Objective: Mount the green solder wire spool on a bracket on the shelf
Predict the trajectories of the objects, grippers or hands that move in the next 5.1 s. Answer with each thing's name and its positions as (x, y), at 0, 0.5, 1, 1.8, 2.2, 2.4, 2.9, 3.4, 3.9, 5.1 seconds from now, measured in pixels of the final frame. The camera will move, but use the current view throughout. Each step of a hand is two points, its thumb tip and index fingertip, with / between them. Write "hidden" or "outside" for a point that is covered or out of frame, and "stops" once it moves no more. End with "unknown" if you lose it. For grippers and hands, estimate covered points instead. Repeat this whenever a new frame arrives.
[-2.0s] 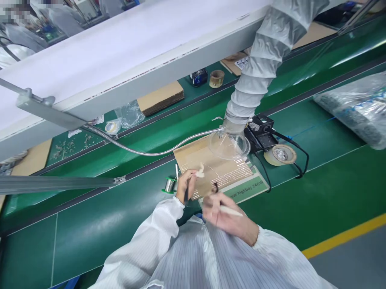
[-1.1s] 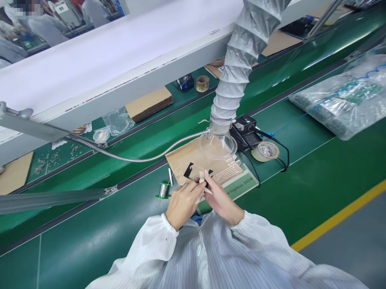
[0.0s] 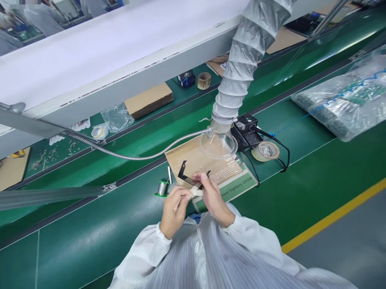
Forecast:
black U-shaped bracket: (191, 180) (183, 211) (200, 187) (196, 180) stops
strip of beige masking tape: (195, 191) (145, 147) (156, 190) (175, 195) (182, 191) (183, 189) (183, 194) (185, 189) (183, 198) hidden
left hand: (188, 193)/(192, 196) (146, 147)/(146, 148) (156, 186)/(157, 189) (177, 193)/(178, 192) (185, 193)/(185, 194) (180, 192)/(185, 194) (185, 194)/(185, 203) (184, 195)/(185, 196) (186, 196)/(186, 204) (185, 201)/(182, 202)
right hand: (203, 173)/(198, 179) (192, 211)/(190, 200) (205, 191)/(210, 185) (179, 199)/(181, 202) (182, 193)/(185, 200) (184, 189)/(187, 196) (181, 195)/(184, 201) (185, 185)/(187, 193) (182, 197)/(185, 204) (181, 200)/(189, 206)

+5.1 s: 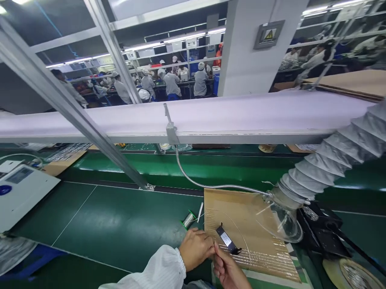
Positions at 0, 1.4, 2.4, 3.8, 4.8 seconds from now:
black U-shaped bracket: (227, 240) (227, 240) (227, 240) (215, 231) (206, 163)
left hand: (215, 249)/(210, 248) (213, 264)/(205, 261) (194, 242)/(188, 256) (212, 216)/(212, 216) (204, 145)/(204, 148)
right hand: (216, 242)/(218, 259) (210, 256)/(213, 274) (217, 247)/(216, 272) (216, 251)/(217, 247) (204, 143)/(198, 146)

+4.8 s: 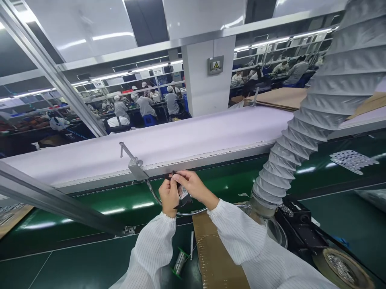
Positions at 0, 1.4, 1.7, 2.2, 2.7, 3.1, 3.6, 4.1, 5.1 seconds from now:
black U-shaped bracket: (182, 192) (179, 191) (176, 184) (184, 199) (188, 202) (185, 184) (185, 181) (185, 180) (187, 143)
left hand: (175, 175)/(178, 176) (175, 175)/(178, 183) (175, 176)/(178, 185) (166, 192)/(166, 180) (175, 189)/(179, 180) (178, 173)/(176, 190) (182, 173)/(179, 192) (183, 173)/(178, 190) (181, 144)/(176, 142)
right hand: (174, 175)/(169, 177) (174, 172)/(178, 184) (172, 171)/(175, 182) (191, 212)/(197, 181) (191, 202)/(196, 191) (174, 196)/(185, 192) (183, 180)/(188, 191) (179, 178)/(185, 189) (192, 143)/(200, 119)

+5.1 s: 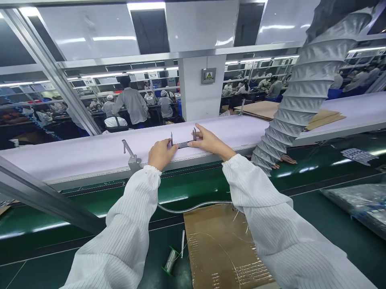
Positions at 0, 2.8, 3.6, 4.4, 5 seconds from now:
roll of pale yellow masking tape: hidden (149, 259) (219, 239) (200, 241) (199, 237)
left hand: (177, 144)/(172, 143) (142, 249)/(158, 253) (215, 263)/(215, 243) (206, 257)/(209, 247) (206, 253)/(209, 241)

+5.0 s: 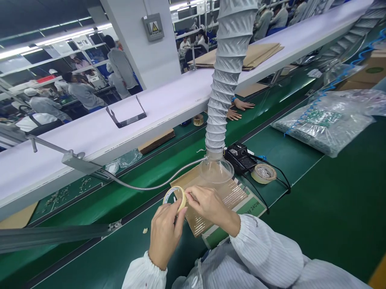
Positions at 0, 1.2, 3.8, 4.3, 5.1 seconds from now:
black U-shaped bracket: (131, 120) (131, 120) (121, 119) (128, 120) (124, 122)
roll of pale yellow masking tape: (175, 201) (168, 226) hidden (188, 230) (186, 204)
left hand: (183, 210)/(185, 200) (159, 207)/(165, 215) (109, 113)/(114, 124) (115, 115)/(112, 122) (194, 206)/(185, 191)
right hand: (188, 194)/(187, 197) (174, 206)/(170, 207) unknown

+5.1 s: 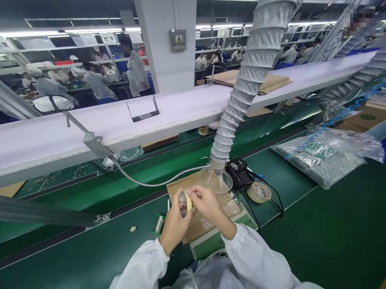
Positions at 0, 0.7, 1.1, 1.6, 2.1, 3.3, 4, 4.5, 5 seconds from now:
roll of pale yellow masking tape: (185, 204) (184, 200) (179, 198) (168, 208) (149, 185) (151, 167) (131, 112) (136, 113) (141, 115)
left hand: (193, 208)/(185, 192) (186, 202)/(186, 190) (180, 195)/(187, 200) (169, 199)/(173, 214) (147, 176)/(159, 181) (157, 168)/(154, 150) (124, 100)/(122, 92) (138, 96)/(135, 92) (139, 94)/(133, 88)
right hand: (188, 189)/(188, 196) (191, 191)/(188, 197) (184, 183)/(183, 185) (150, 109)/(150, 95) (149, 109)/(153, 91) (147, 139)/(149, 148) (132, 82)/(142, 91) (138, 87)/(143, 93) (147, 97)/(152, 99)

